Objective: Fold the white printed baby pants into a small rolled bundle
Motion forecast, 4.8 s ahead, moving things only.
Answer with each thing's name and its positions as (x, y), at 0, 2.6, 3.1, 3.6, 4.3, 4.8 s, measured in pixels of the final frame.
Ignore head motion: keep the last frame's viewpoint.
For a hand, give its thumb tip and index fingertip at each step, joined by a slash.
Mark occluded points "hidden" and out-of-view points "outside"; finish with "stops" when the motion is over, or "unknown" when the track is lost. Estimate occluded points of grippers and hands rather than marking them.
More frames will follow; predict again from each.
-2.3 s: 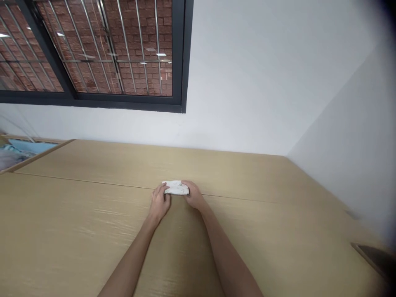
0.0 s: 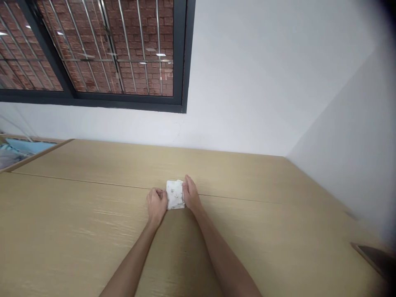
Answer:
white printed baby pants: (175, 195) hidden outside (177, 243) (176, 223) (175, 233)

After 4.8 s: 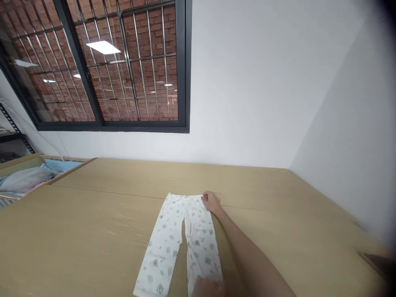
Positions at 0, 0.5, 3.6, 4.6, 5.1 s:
white printed baby pants: (183, 239) (183, 240) (174, 242) (174, 242) (178, 268)
left hand: outside outside outside/(182, 288) (160, 295)/(167, 293) outside
right hand: (202, 197)/(203, 197) (200, 193)/(201, 194) (171, 200)/(168, 191) (190, 293)/outside outside

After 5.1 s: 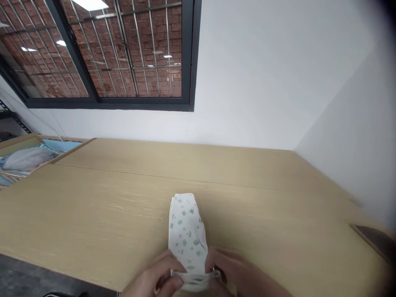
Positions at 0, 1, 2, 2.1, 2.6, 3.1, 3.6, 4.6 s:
white printed baby pants: (187, 238) (186, 216) (185, 222) (185, 222) (185, 219) (185, 208) (184, 201) (183, 201)
left hand: (180, 268)/(183, 268) (188, 264)/(190, 243) (189, 264)/(189, 240) (188, 263)/(189, 239) (170, 243)/(177, 242) (178, 218)/(176, 212) (174, 201)/(172, 194) (185, 212)/(180, 194)
right hand: (213, 271)/(211, 272) (176, 255)/(163, 233) (178, 204)/(173, 192) (179, 202)/(174, 190) (202, 258)/(192, 227) (199, 210)/(198, 217) (195, 193)/(193, 198) (185, 205)/(184, 192)

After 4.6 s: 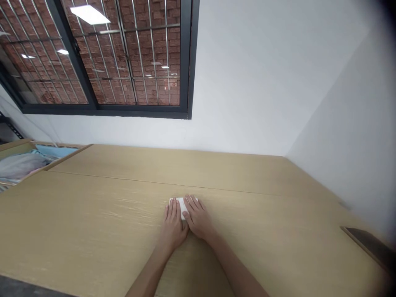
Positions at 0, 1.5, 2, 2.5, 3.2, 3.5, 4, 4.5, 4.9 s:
white printed baby pants: (183, 208) (189, 215) (190, 206) (185, 210) (189, 214) (189, 214) (153, 280) outside outside
left hand: (185, 219)/(179, 201) (179, 218)/(179, 212) (186, 235)/(192, 236) (190, 234)/(194, 232) (184, 218)/(179, 221) (185, 219)/(182, 221) outside outside outside
right hand: (185, 212)/(183, 199) (196, 201)/(199, 192) (186, 221)/(179, 207) (190, 212)/(186, 200) (195, 207)/(195, 200) (196, 209)/(196, 206) (157, 263)/(160, 257) outside outside

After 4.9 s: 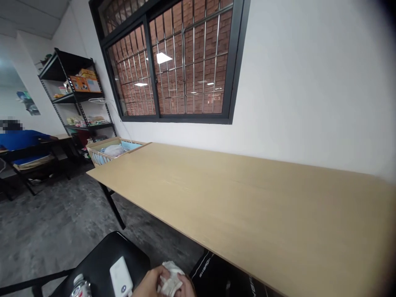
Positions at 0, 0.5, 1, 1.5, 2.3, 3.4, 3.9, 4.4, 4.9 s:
white printed baby pants: (171, 279) (179, 269) (172, 254) (163, 235) (219, 238) (221, 213) (220, 212) (218, 211) (221, 213)
left hand: outside/(167, 280) (178, 277)/(177, 274) unknown
right hand: (178, 271)/(171, 272) (176, 261)/(177, 265) unknown

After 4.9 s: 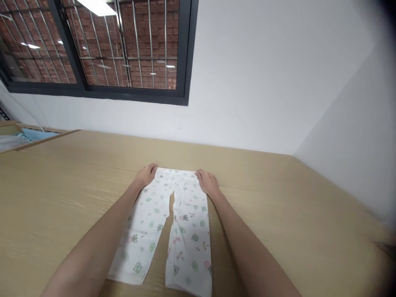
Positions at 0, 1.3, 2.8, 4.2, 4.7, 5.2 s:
white printed baby pants: (170, 224) (171, 224) (168, 224) (169, 216) (170, 216) (150, 216)
left hand: (158, 168)/(157, 167) (160, 169)/(162, 167) (162, 173)/(161, 171) outside/(202, 283) (215, 287)/(217, 291) (126, 259)/(127, 277)
right hand: (197, 173)/(197, 176) (199, 173)/(196, 169) (199, 173)/(196, 174) (197, 173)/(195, 173) (200, 173)/(197, 167) (168, 161)/(169, 155)

